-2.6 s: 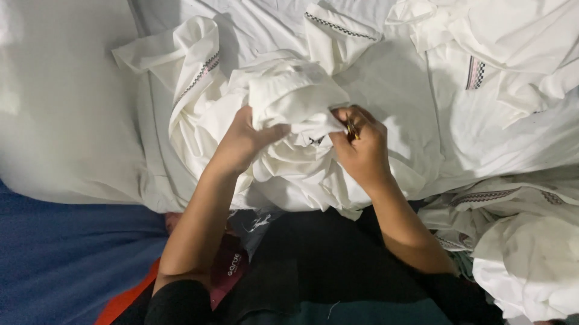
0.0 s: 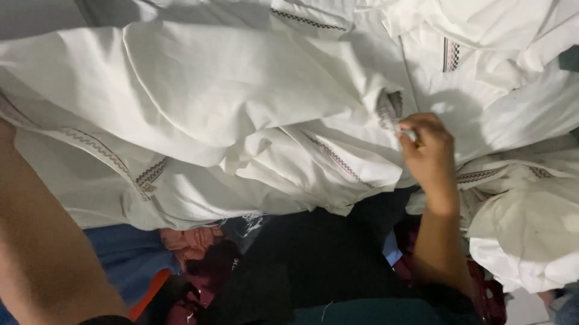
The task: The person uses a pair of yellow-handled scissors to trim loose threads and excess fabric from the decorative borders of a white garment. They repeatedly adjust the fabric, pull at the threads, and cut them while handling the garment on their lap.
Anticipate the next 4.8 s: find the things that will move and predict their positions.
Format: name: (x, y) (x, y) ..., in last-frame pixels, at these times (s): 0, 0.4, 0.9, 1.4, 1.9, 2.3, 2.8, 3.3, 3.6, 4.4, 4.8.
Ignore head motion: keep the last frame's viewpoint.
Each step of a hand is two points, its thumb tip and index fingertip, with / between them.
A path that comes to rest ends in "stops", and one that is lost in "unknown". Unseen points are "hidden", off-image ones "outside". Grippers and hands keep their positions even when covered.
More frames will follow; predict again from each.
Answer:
white garment with patterned trim: (226, 104) (244, 112) (244, 112) (257, 112) (250, 115) (238, 111) (235, 109) (238, 107) (240, 105) (246, 107) (247, 109)
yellow-handled thread scissors: (414, 137) (402, 150) (402, 150) (402, 150) (401, 143) (448, 132) (427, 132) (407, 132) (382, 128) (377, 155) (361, 157)
right hand: (404, 129)/(409, 129) (377, 144)/(384, 136) (369, 153)/(370, 149) (382, 141)/(396, 128) (382, 127)/(380, 128) (429, 116)/(426, 122) (363, 120)/(357, 120) (388, 117)/(387, 115) (361, 119)/(362, 122) (385, 146)/(364, 138) (369, 147)/(346, 149)

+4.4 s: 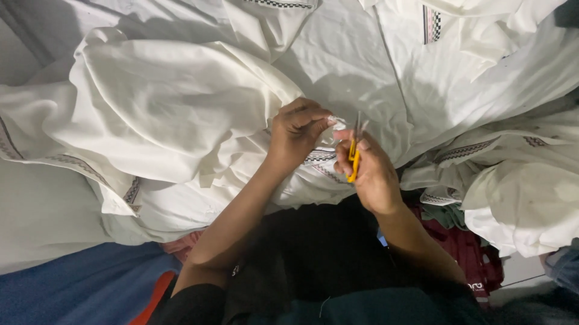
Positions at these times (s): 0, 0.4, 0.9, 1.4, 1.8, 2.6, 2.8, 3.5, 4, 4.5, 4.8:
yellow-handled thread scissors: (355, 152) (338, 155) (336, 154) (335, 147) (353, 149) (357, 147) (354, 150) (318, 150) (319, 148) (328, 145) (334, 145)
left hand: (335, 120)/(333, 115) (325, 114)/(326, 117) (322, 113)/(322, 116) (322, 113)/(321, 115) (235, 45)/(241, 45) (300, 92)/(294, 94) (299, 97)/(294, 101) (300, 109)/(297, 115) (304, 113)/(299, 118) (315, 114)/(311, 106) (313, 116)/(311, 115)
right hand: (361, 142)/(340, 134) (345, 143)/(322, 148) (341, 139)/(322, 149) (339, 135)/(325, 144) (362, 141)/(340, 146) (364, 139)/(342, 140) (361, 141)/(338, 144) (323, 136)/(302, 147) (322, 132)/(307, 143) (337, 131)/(317, 140) (341, 130)/(321, 140)

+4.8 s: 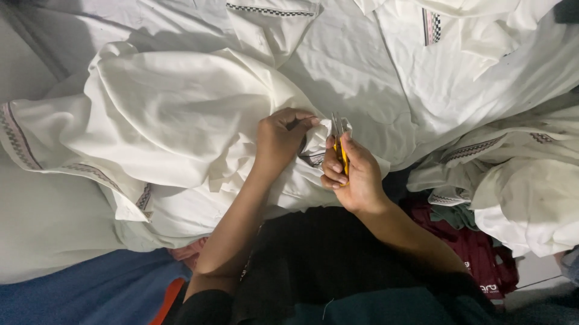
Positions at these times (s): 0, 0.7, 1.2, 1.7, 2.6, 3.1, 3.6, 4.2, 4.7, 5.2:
yellow-handled thread scissors: (340, 147) (338, 161) (338, 171) (334, 174) (333, 174) (331, 172) (326, 162) (324, 160) (323, 163) (323, 165)
left hand: (319, 120)/(317, 119) (316, 135)/(317, 134) (318, 142)/(317, 141) (319, 144)/(318, 142) (316, 144)/(315, 142) (315, 143)/(313, 142) (312, 136)/(311, 136) (312, 132)/(311, 131) (308, 135)/(308, 135) (291, 126)/(294, 130)
right hand: (347, 133)/(328, 143) (343, 152)/(325, 163) (343, 161)/(325, 173) (340, 161)/(322, 173) (337, 161)/(320, 172) (334, 161)/(317, 171) (332, 148)/(314, 158) (328, 146)/(311, 156) (324, 147)/(310, 160) (327, 152)/(310, 164)

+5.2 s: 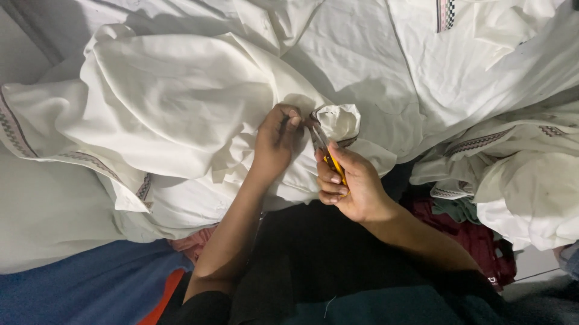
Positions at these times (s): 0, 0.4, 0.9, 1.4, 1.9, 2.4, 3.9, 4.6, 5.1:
white garment with patterned trim: (212, 115) (211, 115) (212, 115) (211, 115) (210, 115) (211, 115) (202, 133) (195, 123) (194, 122)
yellow-handled thread scissors: (329, 156) (331, 152) (330, 154) (324, 148) (325, 151) (374, 115) (377, 128) (325, 180) (321, 178)
left hand: (296, 116)/(299, 120) (306, 114)/(307, 108) (312, 112)/(311, 119) (315, 116)/(312, 121) (312, 116)/(310, 122) (283, 183)/(279, 184) (306, 186)/(314, 187) (295, 174)/(302, 173) (291, 172)/(297, 172)
right hand: (333, 143)/(316, 155) (336, 140)/(318, 153) (334, 140)/(317, 153) (326, 131)/(313, 144) (330, 132)/(317, 143) (351, 119)/(361, 112) (364, 142)/(362, 122) (329, 171)/(312, 186) (326, 170)/(314, 183)

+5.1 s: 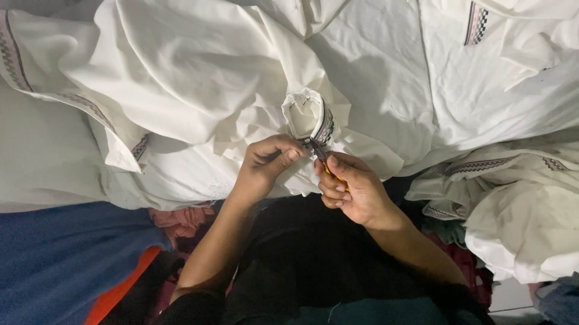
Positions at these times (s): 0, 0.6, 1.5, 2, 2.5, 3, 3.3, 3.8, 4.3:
white garment with patterned trim: (208, 81) (202, 82) (199, 85) stops
yellow-handled thread scissors: (327, 165) (316, 171) (306, 163) (375, 149) (375, 127) (366, 131) (389, 142) (344, 187) (359, 166)
left hand: (300, 151)/(306, 152) (276, 158)/(284, 164) (276, 164)/(282, 170) (277, 197)/(275, 182) (281, 132)/(276, 123) (272, 126)/(271, 131) (277, 131)/(285, 122) (285, 136)/(286, 116) (282, 138)/(284, 109)
right hand: (333, 157)/(318, 169) (316, 169)/(306, 180) (306, 163)/(297, 174) (372, 146)/(361, 145) (351, 128)/(358, 126) (335, 138)/(350, 139) (354, 134)/(370, 131) (312, 171)/(315, 171) (326, 159)/(340, 141)

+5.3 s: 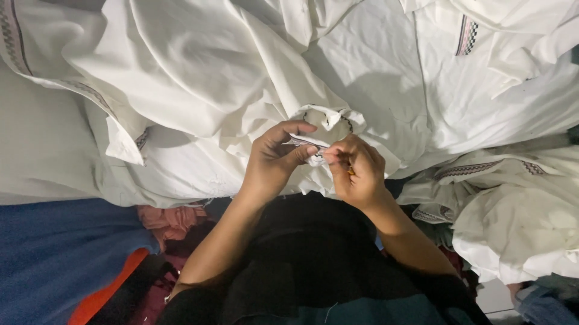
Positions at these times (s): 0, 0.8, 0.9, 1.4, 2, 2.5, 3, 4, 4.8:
yellow-handled thread scissors: (350, 169) (336, 153) (336, 153) (339, 150) (330, 152) (329, 150) (356, 150) (361, 157) (362, 130)
left hand: (317, 147)/(311, 126) (307, 139)/(298, 111) (308, 140)/(300, 111) (310, 142)/(301, 111) (310, 144)/(301, 112) (312, 145)/(307, 113) (307, 148)/(302, 114) (286, 135)/(275, 109) (296, 167)/(293, 160)
right hand: (328, 154)/(330, 154) (331, 160)/(339, 140) (330, 159)/(339, 138) (333, 157)/(340, 141) (328, 161)/(335, 142) (324, 157)/(332, 139) (336, 151)/(350, 131) (342, 155)/(341, 160) (339, 133)/(351, 133)

